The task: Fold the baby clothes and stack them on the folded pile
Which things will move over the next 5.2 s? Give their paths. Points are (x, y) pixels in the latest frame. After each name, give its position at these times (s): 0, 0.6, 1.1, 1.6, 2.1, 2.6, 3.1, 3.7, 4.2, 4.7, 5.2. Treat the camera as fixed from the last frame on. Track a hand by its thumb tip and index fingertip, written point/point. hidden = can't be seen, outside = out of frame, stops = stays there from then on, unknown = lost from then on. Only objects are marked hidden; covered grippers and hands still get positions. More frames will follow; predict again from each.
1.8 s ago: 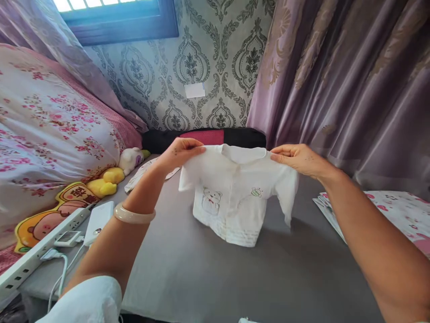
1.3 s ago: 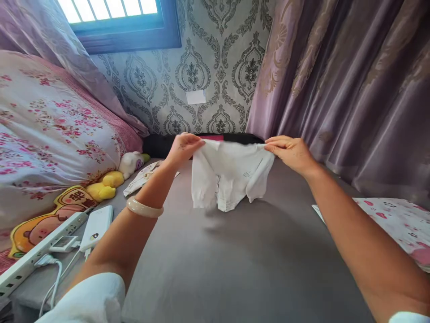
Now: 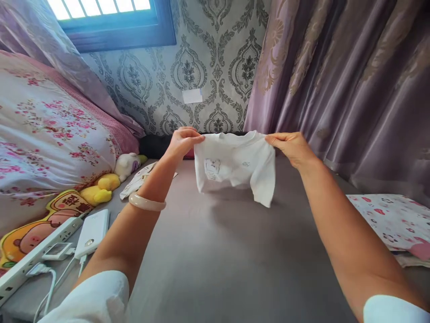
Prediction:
white baby shirt with bear print: (234, 162) (231, 164) (234, 164) (237, 186) (229, 219) (229, 221) (229, 215) (229, 214) (228, 211) (228, 207) (231, 208)
left hand: (206, 140)/(203, 141) (206, 135)/(204, 137) (206, 138)/(205, 141) (189, 146)/(188, 147) (202, 176)/(203, 179) (205, 183)/(206, 184) (210, 180)/(211, 181) (215, 179)/(214, 179) (199, 188)/(194, 194) (174, 192)/(175, 186) (129, 229)/(125, 226)
right hand: (262, 139)/(262, 141) (264, 137)/(263, 139) (264, 135)/(263, 140) (281, 141)/(278, 144) (249, 176)/(248, 180) (244, 185)/(245, 187) (241, 181)/(241, 182) (239, 180)/(238, 180) (263, 194)/(263, 200) (283, 192)/(280, 188) (275, 203)/(274, 189)

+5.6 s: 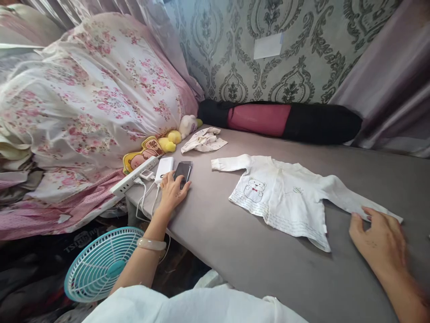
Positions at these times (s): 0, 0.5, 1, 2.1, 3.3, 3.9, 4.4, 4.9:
left hand: (189, 183)/(185, 178) (203, 176)/(203, 175) (221, 160)/(215, 160) (231, 155)/(231, 153) (248, 163)/(245, 163) (243, 183)/(238, 187) (241, 187)/(242, 186) (261, 204)/(263, 192)
right hand: (355, 214)/(361, 205) (349, 215)/(350, 208) (357, 214)/(350, 213) (361, 190)/(357, 187) (335, 193)/(328, 196) (322, 210)/(325, 212) (317, 218)/(312, 211) (287, 207)/(292, 194)

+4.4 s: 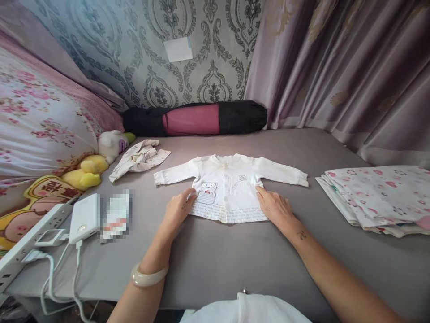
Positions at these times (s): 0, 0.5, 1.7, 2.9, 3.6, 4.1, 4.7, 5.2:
left hand: (195, 196)/(196, 193) (217, 204)/(216, 191) (219, 203)/(216, 208) (233, 210)/(233, 194) (231, 202)/(223, 186) (230, 202)/(220, 185) (223, 196)/(211, 180) (221, 196)/(211, 181)
right hand: (260, 195)/(256, 190) (238, 197)/(239, 183) (234, 223)/(232, 212) (234, 192)/(231, 179) (238, 155)/(237, 155) (234, 152)/(233, 154) (215, 153)/(212, 155) (218, 158)/(216, 152)

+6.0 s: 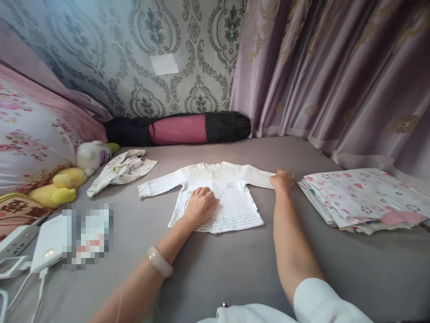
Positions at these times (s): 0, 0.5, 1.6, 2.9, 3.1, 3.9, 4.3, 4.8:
left hand: (216, 200)/(215, 198) (237, 182)/(238, 176) (237, 182)/(237, 166) (205, 177)/(206, 171) (203, 178)/(206, 174) stops
right hand: (277, 178)/(276, 173) (274, 175)/(270, 171) (232, 154)/(235, 153) (211, 175)/(208, 171) (210, 180)/(212, 172) (244, 167)/(243, 170) (240, 165)/(242, 167) (242, 164)/(244, 164)

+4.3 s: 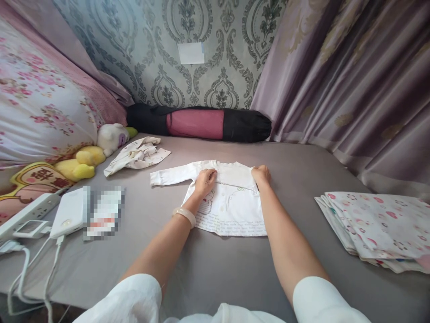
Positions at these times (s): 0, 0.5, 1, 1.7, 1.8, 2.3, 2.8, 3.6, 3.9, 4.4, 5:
left hand: (215, 173)/(218, 174) (213, 175)/(217, 172) (214, 174)/(216, 170) (213, 174)/(217, 168) (213, 175)/(216, 168) (211, 175)/(216, 174) (205, 174)/(211, 171) (203, 174)/(207, 172) (171, 177)/(172, 174) (159, 179)/(151, 181) (159, 165)/(157, 166)
right hand: (254, 168)/(256, 171) (256, 167)/(259, 168) (241, 171)/(246, 164) (240, 171)/(249, 166) (240, 171)/(249, 166) (217, 173)/(220, 166) (212, 170)/(215, 161) (208, 172)/(210, 163) (207, 169)/(209, 162) (197, 171)/(201, 164) (197, 171)/(201, 164)

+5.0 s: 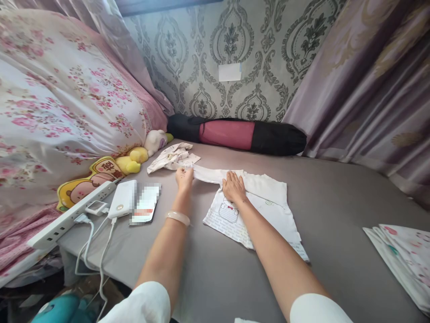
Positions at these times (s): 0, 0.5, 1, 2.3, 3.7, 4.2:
left hand: (192, 169)/(190, 170) (210, 159)/(206, 162) (221, 159)/(218, 164) (232, 187)/(235, 177) (247, 183)/(245, 176) (246, 184)/(242, 177)

